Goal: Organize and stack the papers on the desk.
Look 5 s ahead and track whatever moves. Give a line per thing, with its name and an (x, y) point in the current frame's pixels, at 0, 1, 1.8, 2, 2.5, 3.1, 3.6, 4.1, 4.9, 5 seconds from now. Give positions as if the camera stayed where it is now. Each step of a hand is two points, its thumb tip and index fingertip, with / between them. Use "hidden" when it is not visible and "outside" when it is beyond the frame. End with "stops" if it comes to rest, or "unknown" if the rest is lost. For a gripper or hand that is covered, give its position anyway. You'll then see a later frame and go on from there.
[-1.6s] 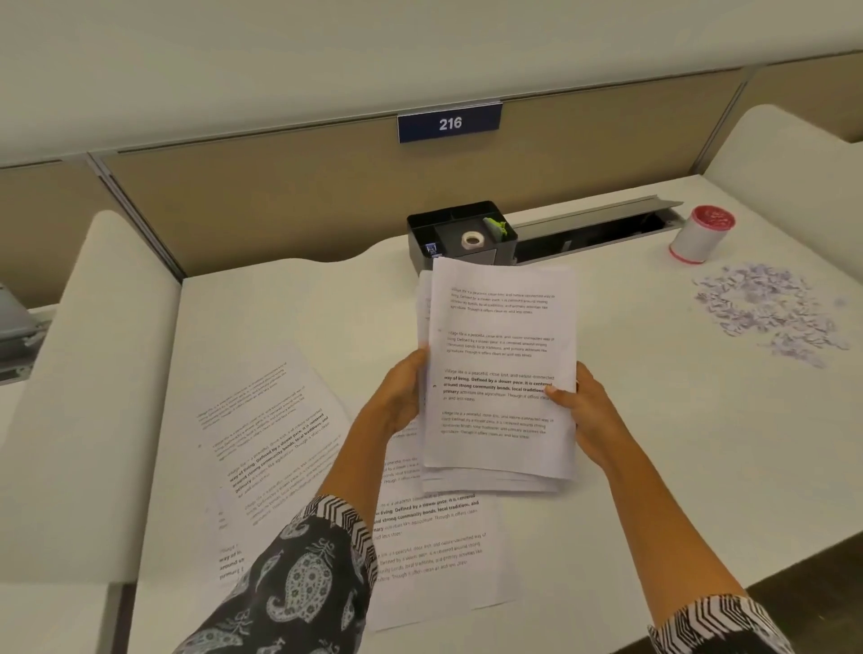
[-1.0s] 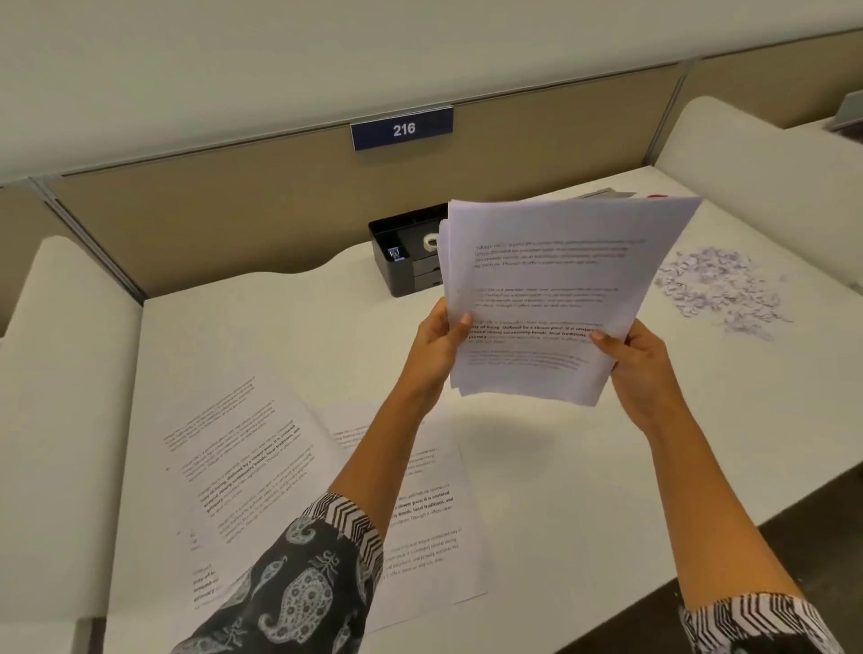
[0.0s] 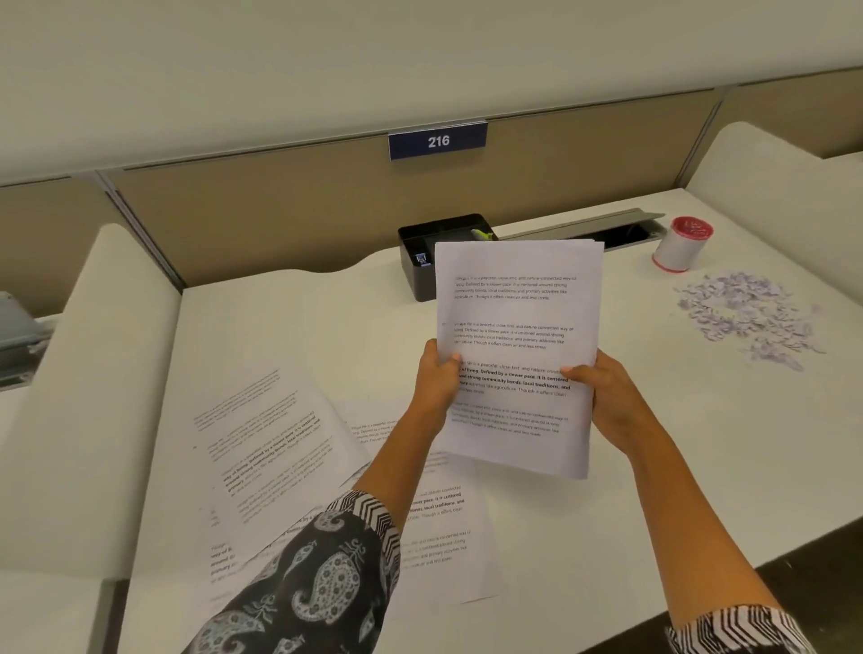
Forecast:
stack of printed papers: (516, 356) (350, 368) (170, 339) (181, 341) (167, 336) (204, 337) (217, 350) (238, 358) (234, 366) (233, 364)
printed paper sheet: (272, 442) (272, 442) (284, 463) (285, 463) (333, 401) (429, 448) (419, 482) (403, 478) (390, 478) (393, 475)
printed paper sheet: (434, 519) (434, 519) (434, 519) (434, 519) (434, 519) (434, 519) (434, 519) (434, 519) (402, 587) (406, 581)
left hand: (452, 354)/(451, 341) (290, 390)/(291, 368) (130, 391)/(120, 372) (140, 391)/(131, 373) (137, 391)/(123, 370) (175, 395)/(158, 375) (192, 402)/(179, 382) (202, 406)/(198, 386) (192, 405)/(188, 384) (190, 403)/(187, 384)
right hand: (559, 371)/(550, 342) (412, 370)/(406, 353) (319, 459)/(353, 428) (322, 462)/(355, 432) (370, 423)/(379, 423) (471, 489)/(473, 490) (456, 543)/(474, 528) (428, 505)/(478, 487) (437, 480)/(442, 492) (438, 474)/(438, 479)

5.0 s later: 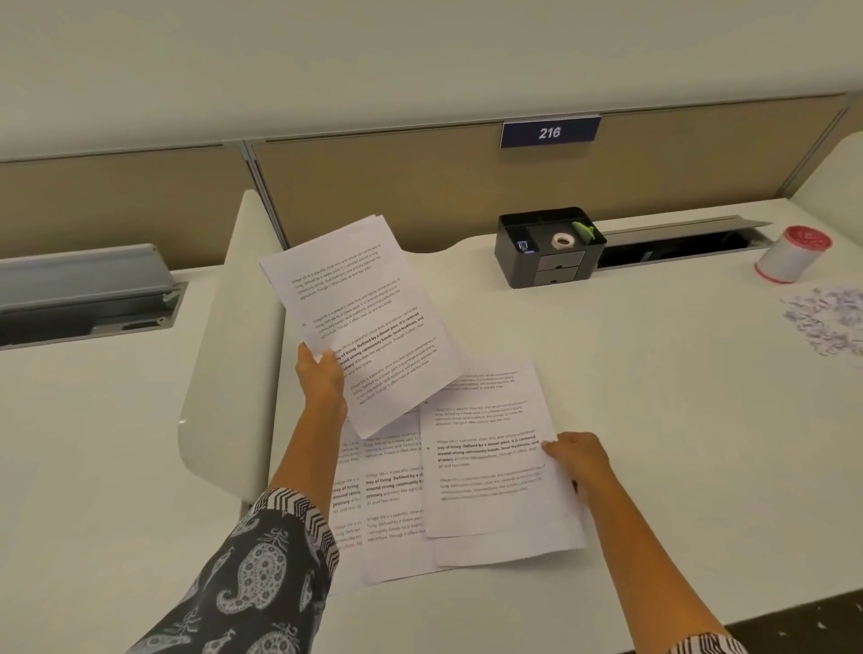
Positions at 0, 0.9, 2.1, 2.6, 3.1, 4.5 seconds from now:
stack of printed papers: (364, 324) (502, 348) (616, 328) (568, 322) (391, 291) (318, 286)
printed paper sheet: (492, 446) (542, 316) hidden hidden hidden hidden
printed paper sheet: (506, 545) (577, 429) hidden hidden hidden hidden
printed paper sheet: (394, 488) (394, 488) (394, 488) (394, 488) (394, 488) (550, 421)
printed paper sheet: (349, 495) (349, 495) (349, 495) (349, 495) hidden (483, 434)
left hand: (328, 353)/(323, 336) (456, 346)/(457, 331) (556, 340)/(552, 321) (511, 333)/(514, 320) (363, 337)/(365, 328) (302, 338)/(299, 325)
right hand: (544, 449)/(544, 454) (597, 338)/(589, 330) (651, 365)/(634, 340) (610, 339)/(605, 317) (522, 370)/(525, 354) (502, 471)/(503, 413)

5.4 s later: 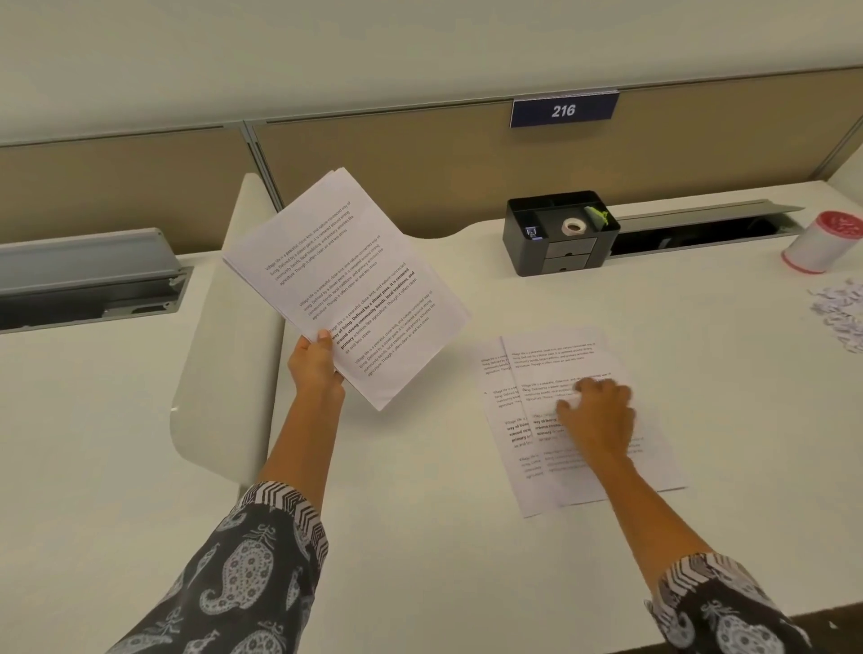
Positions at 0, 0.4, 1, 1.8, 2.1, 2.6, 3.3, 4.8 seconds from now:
stack of printed papers: (347, 287) (361, 290) (364, 289) (377, 303) (395, 307) (492, 333) (507, 345) (507, 308)
printed paper sheet: (587, 415) (588, 417) (562, 406) (565, 392) (578, 289) (508, 329) hidden hidden
printed paper sheet: (510, 429) (516, 430) (516, 430) (513, 436) (571, 302) (442, 347) hidden hidden
left hand: (329, 335)/(327, 323) (342, 335)/(339, 325) (341, 335)/(338, 324) (349, 342)/(350, 332) (359, 341)/(361, 332) (434, 346)/(437, 342) (447, 349)/(449, 342) (468, 345)/(463, 336)
right hand: (558, 402)/(578, 390) (614, 416)/(650, 409) (606, 394)/(607, 391) (605, 379)/(600, 382) (629, 286)/(625, 280) (550, 326)/(548, 314) (541, 349)/(536, 332) (555, 362)/(551, 342)

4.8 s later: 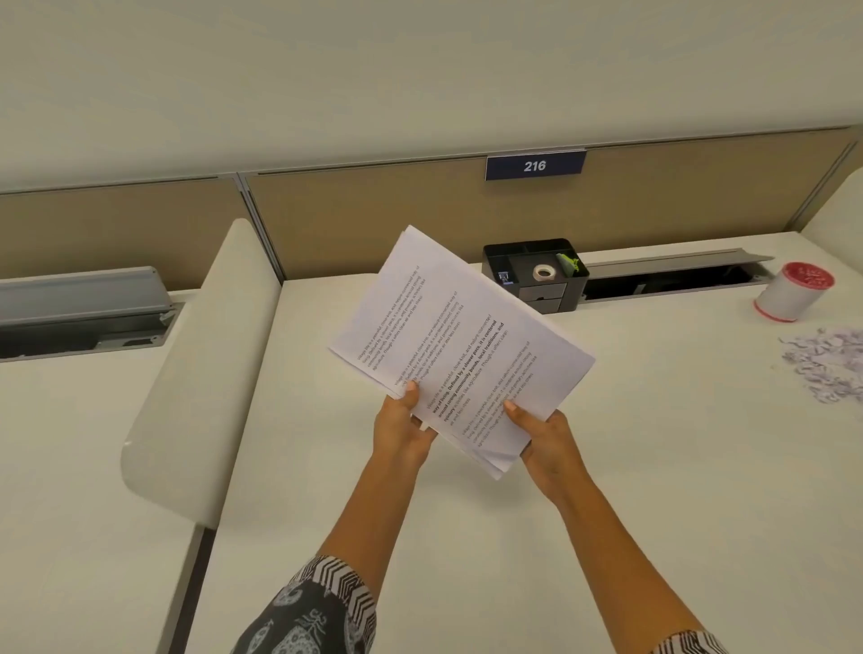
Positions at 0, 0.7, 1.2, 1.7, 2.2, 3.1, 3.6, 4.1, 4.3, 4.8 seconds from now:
stack of printed papers: (461, 351) (506, 376) (510, 419) (492, 381) (510, 360) (526, 384) (501, 370) (486, 373) (506, 376) (523, 379)
left hand: (424, 386)/(420, 377) (408, 370)/(413, 359) (418, 413)/(425, 403) (413, 409)/(418, 402) (458, 429)/(456, 417) (462, 401)/(466, 385) (452, 394)/(454, 387) (464, 417)/(458, 407) (418, 390)/(412, 379) (427, 379)/(432, 368)
right hand: (505, 405)/(504, 385) (565, 405)/(559, 384) (566, 443)/(562, 425) (591, 404)/(585, 390) (518, 384)/(520, 369) (545, 407)/(544, 384) (569, 401)/(559, 389) (539, 407)/(537, 390) (570, 405)/(562, 391) (597, 400)/(587, 385)

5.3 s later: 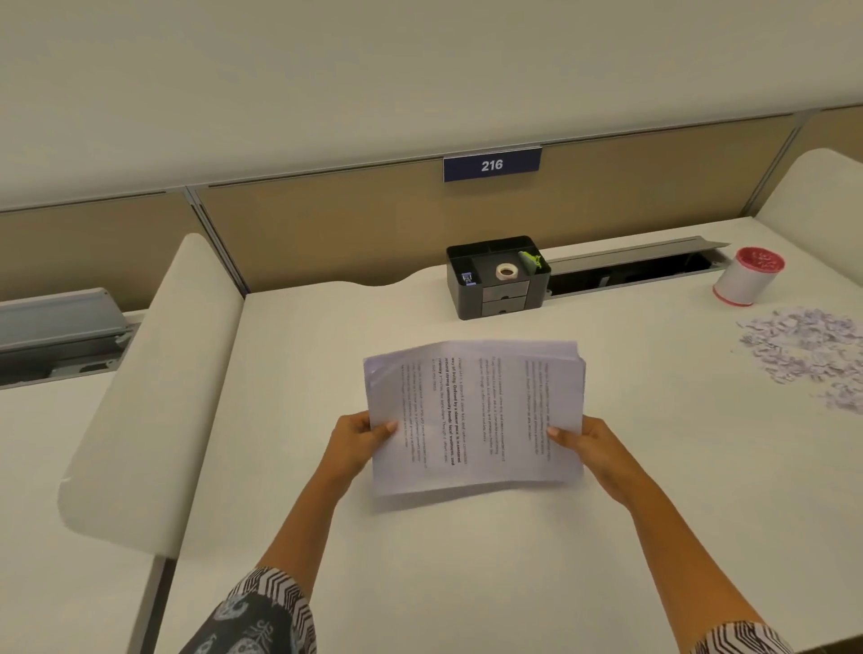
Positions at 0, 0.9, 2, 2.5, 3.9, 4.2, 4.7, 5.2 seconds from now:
stack of printed papers: (476, 417) (467, 389) (480, 411) (471, 408) (398, 339) (401, 339) (399, 337) (397, 330)
left hand: (398, 422)/(402, 419) (446, 451)/(438, 448) (419, 397)/(432, 396) (408, 391)/(420, 391) (353, 318)/(356, 319) (347, 316)/(355, 323) (345, 326)/(344, 323) (366, 349)/(353, 342)
right hand: (546, 426)/(539, 414) (495, 406)/(494, 389) (530, 383)/(516, 385) (512, 380)/(504, 380) (425, 312)/(432, 315) (429, 311)/(438, 317) (429, 320)/(445, 313) (436, 346)/(453, 332)

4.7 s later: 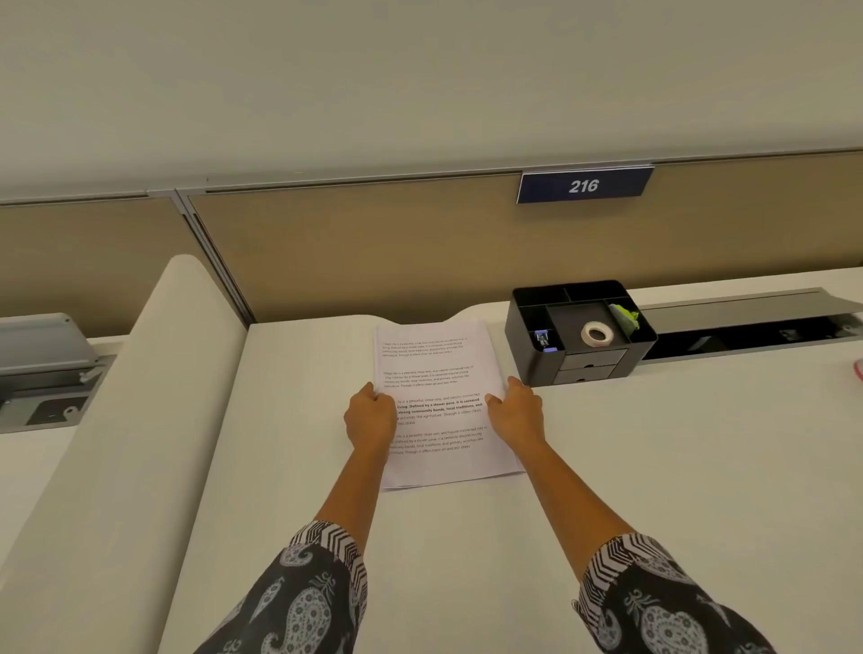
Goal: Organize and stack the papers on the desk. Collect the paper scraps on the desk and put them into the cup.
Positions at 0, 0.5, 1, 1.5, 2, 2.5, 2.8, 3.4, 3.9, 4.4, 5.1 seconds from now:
left hand: (378, 395)/(375, 385) (407, 438)/(387, 419) (489, 499)/(455, 460) (697, 569)/(644, 516) (845, 583)/(786, 522) outside/(810, 495) outside/(810, 487) outside outside outside outside
right hand: (488, 392)/(507, 379) (503, 441)/(524, 417) (546, 510)/(560, 469) (735, 587)/(731, 529) outside outside outside outside outside outside outside

